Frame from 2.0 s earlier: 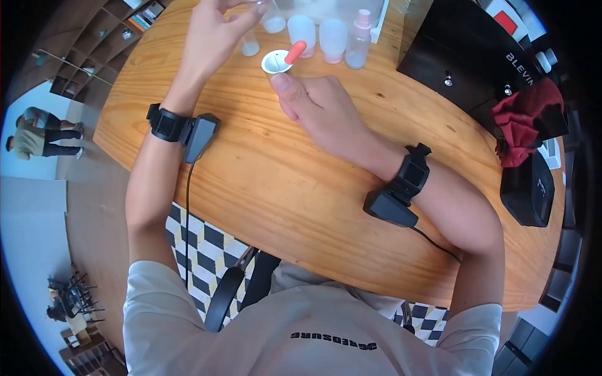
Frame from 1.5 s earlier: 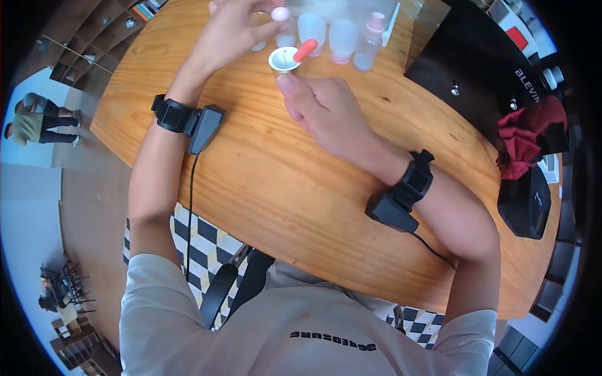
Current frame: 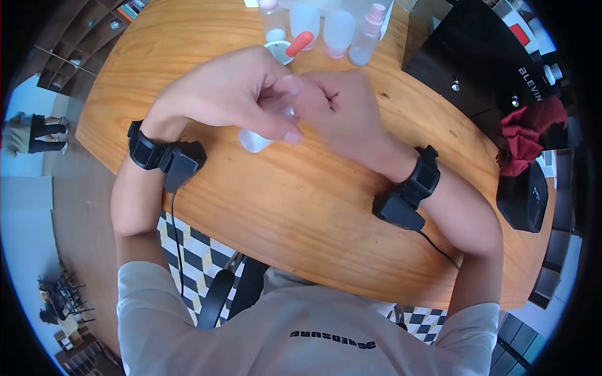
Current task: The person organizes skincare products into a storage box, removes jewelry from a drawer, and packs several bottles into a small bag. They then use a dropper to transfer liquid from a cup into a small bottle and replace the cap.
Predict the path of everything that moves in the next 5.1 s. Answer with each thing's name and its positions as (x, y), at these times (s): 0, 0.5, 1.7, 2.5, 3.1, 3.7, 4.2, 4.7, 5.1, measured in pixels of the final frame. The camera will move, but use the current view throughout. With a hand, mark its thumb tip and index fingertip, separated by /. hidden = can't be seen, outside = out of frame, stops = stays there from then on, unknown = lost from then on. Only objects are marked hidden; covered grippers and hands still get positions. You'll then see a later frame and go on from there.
small clear bottle: (263, 132) (263, 140) (242, 141) (221, 108) (223, 85) (225, 83) (224, 86) (223, 89) (224, 91)
round pink bottle cap: hidden hidden (268, 110) (285, 119) (290, 119) stops
dropper with red bulb: (296, 46) (296, 46) (296, 46) (296, 46) (293, 50) (313, 42) (314, 41) (314, 38) (299, 48)
left hand: (281, 143)/(285, 119) (292, 153)/(286, 134) (241, 145)/(271, 140) (210, 133)/(243, 116) (225, 105)/(242, 90) (236, 97)/(250, 86) (238, 100)/(250, 88) (234, 111)/(251, 94) (231, 113)/(251, 95)
right hand: (282, 92)/(298, 110) (294, 98)/(322, 110) (281, 120)/(268, 116) (277, 132)/(274, 96) (300, 43)/(302, 33) (332, 31)/(327, 32) (338, 29)/(327, 29) (334, 31)/(327, 24) (311, 45)/(318, 48)

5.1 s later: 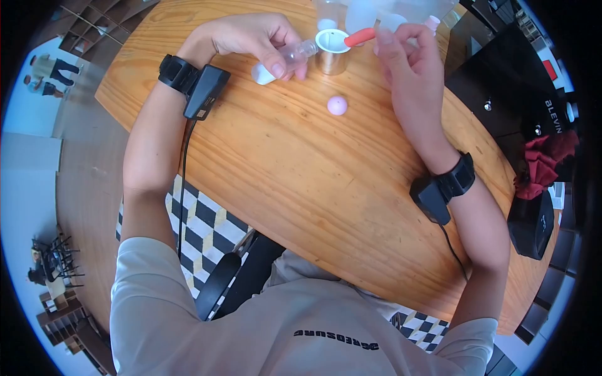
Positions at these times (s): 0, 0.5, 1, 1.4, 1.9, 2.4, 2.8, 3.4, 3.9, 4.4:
small clear bottle: (283, 61) (281, 75) (290, 89) (290, 93) (288, 93) (290, 95) (293, 95) (295, 100) outside (300, 7)
round pink bottle cap: (337, 105) (343, 92) (330, 75) (330, 82) (328, 86) (333, 94) (336, 95) hidden hidden outside
left hand: (280, 87)/(298, 76) (272, 104)/(296, 89) (290, 111)/(308, 104) (292, 115)/(309, 109) (294, 114)/(304, 110) (304, 118)/(305, 115) (309, 123)/(300, 112) (316, 131)/(294, 109) outside (309, 21)/(303, 13)
right hand: (371, 38)/(376, 43) (332, 108)/(342, 86) (337, 85)/(332, 65) (328, 95)/(341, 83) (322, 110)/(341, 85) (321, 110)/(336, 89) (326, 105)/(349, 100) (321, 96)/(346, 117) (313, 107)/(359, 134) (309, 114)/(334, 132)

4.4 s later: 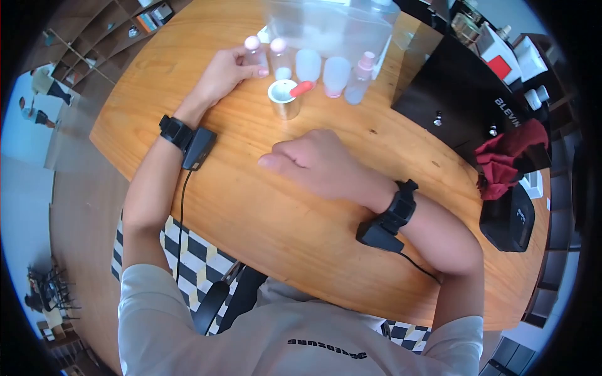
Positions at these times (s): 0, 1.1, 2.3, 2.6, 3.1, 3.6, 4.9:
left hand: (266, 72)/(262, 63) (326, 180)/(322, 146) (424, 187)/(437, 151) (425, 190)/(438, 153) (424, 189)/(433, 153) (423, 186)/(433, 154) (332, 15)/(335, 3)
right hand: (261, 163)/(288, 173) (420, 238)/(418, 196) (462, 240)/(467, 229) (454, 226)/(457, 212) (453, 219)/(454, 207) (453, 219)/(454, 206) (401, 196)/(401, 179)

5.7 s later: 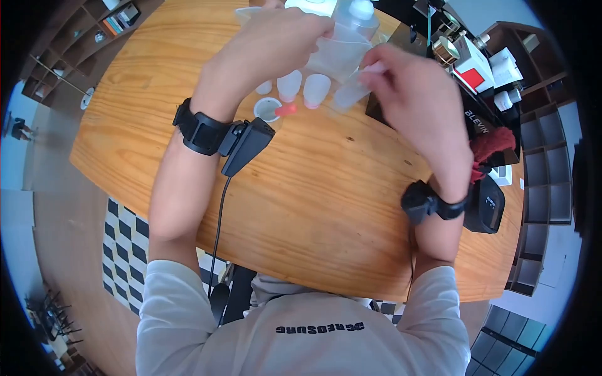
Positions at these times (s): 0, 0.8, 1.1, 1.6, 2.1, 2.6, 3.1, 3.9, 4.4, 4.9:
clear spray bottle with pink top: (357, 86) (344, 60) (343, 58) hidden hidden hidden (325, 72) stops
frosted squeeze tube with pink cap: (316, 90) (316, 90) (316, 90) (316, 90) (316, 90) (316, 90) (316, 90) (350, 13) (316, 30) (342, 43)
translucent plastic zip bag: (325, 52) (322, 60) (324, 60) (327, 62) (341, 63) (337, 64) (323, 63) (325, 55) (306, 54) (322, 57)
left hand: (310, 43)/(319, 35) (315, 49)/(317, 46) (316, 46)/(314, 44) (318, 55)/(331, 45) (335, 43)/(336, 42) (332, 47)/(339, 44) (311, 47)/(336, 38) (285, 36)/(297, 32) (276, 31)/(281, 32) (281, 39)/(290, 44)
right hand: (371, 75)/(376, 67) (357, 36)/(347, 33) (355, 24)/(347, 22) (364, 20)/(357, 21) (375, 27)/(373, 28) (380, 41)/(374, 41) (358, 62)/(355, 51) (367, 18)/(372, 5) (324, 20)/(331, 6) (364, 35)/(364, 20)

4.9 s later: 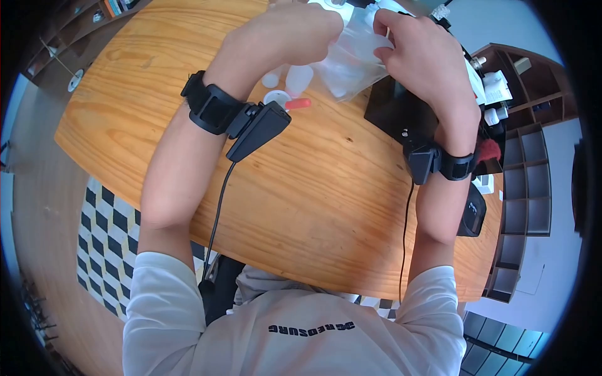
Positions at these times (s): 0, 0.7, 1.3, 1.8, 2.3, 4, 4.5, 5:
frosted squeeze tube with pink cap: (362, 49) (335, 86) stops
frosted squeeze tube with pink cap: (298, 80) (298, 80) (298, 80) (297, 77) (334, 49) hidden hidden hidden
translucent plastic zip bag: (340, 58) (339, 65) (331, 67) (318, 57) (326, 61) (321, 71) (322, 66) (323, 61)
left hand: (306, 36)/(311, 41) (317, 44)/(316, 49) (301, 19)/(307, 23) (304, 26)/(310, 22) (295, 19)/(308, 20) (321, 14)/(312, 8) unknown
right hand: (386, 45)/(387, 33) (369, 51)/(368, 50) (341, 37)/(341, 41) (317, 66)/(304, 58) (359, 34)/(346, 25) (277, 47)/(265, 47) unknown

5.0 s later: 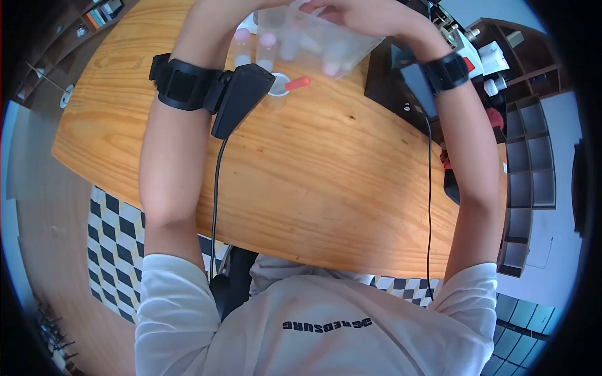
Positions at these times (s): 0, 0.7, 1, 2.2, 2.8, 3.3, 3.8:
frosted squeeze tube with pink cap: hidden outside (333, 12) (310, 56) (304, 62) stops
translucent plastic zip bag: (318, 39) (330, 37) (322, 38) (317, 48) (331, 23) (320, 42) (316, 42)
left hand: outside (327, 2)/outside outside (284, 7)/(290, 8) (283, 1)/(287, 1) (289, 7)/(286, 8) (279, 4)/(283, 4)
right hand: (324, 18)/(303, 17) outside outside (319, 22)/(318, 24) (279, 45)/(280, 46) outside (290, 5)/outside

